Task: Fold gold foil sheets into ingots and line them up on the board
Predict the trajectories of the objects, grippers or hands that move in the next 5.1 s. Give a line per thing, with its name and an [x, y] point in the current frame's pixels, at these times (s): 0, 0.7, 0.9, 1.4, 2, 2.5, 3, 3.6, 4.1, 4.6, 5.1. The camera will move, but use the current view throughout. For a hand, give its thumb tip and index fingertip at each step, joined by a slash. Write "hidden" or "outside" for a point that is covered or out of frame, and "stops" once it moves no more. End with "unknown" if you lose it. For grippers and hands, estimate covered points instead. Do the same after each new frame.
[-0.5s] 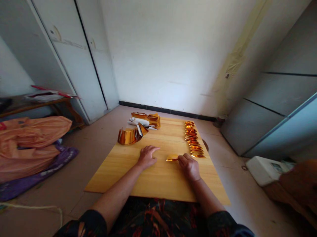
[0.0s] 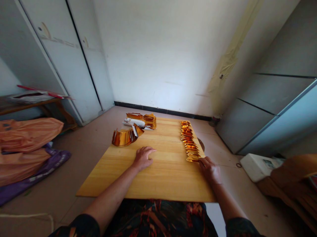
right hand: [200, 161]/[198, 161] [200, 159]/[200, 161] [200, 159]/[201, 161] [199, 161]/[201, 162] [159, 156]/[160, 158] stops

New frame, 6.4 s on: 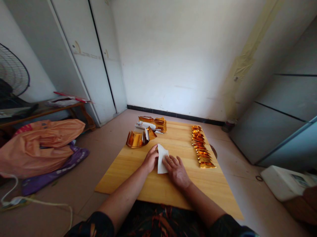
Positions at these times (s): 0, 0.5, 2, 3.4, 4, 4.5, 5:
gold foil sheet with white back: [163, 159] [163, 167] [164, 159] [162, 160] [164, 160] [167, 161] [170, 158]
left hand: [161, 153]/[161, 144] [157, 158]/[161, 150] [160, 157]/[159, 151] [160, 164]/[162, 159] [158, 166]/[162, 157] [156, 161]/[165, 156] [167, 165]/[168, 158]
right hand: [168, 169]/[162, 161] [165, 175]/[160, 171] [171, 158]/[170, 155] [165, 165]/[164, 164] [168, 166]/[168, 164] [179, 164]/[175, 163] [173, 164]/[172, 165]

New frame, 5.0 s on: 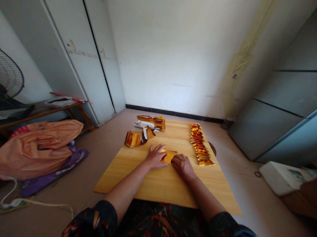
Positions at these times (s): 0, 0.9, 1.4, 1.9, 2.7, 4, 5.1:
left hand: [166, 164]/[167, 157] [164, 160]/[165, 160] [163, 152]/[165, 149] [163, 152]/[164, 147] [164, 152]/[165, 154] [159, 151]/[163, 152] [161, 155]/[163, 150]
right hand: [172, 162]/[171, 163] [172, 160]/[171, 161] [175, 152]/[174, 151] [175, 153]/[175, 152] [173, 153]/[171, 154] [178, 155]/[174, 152] [177, 156]/[176, 151]

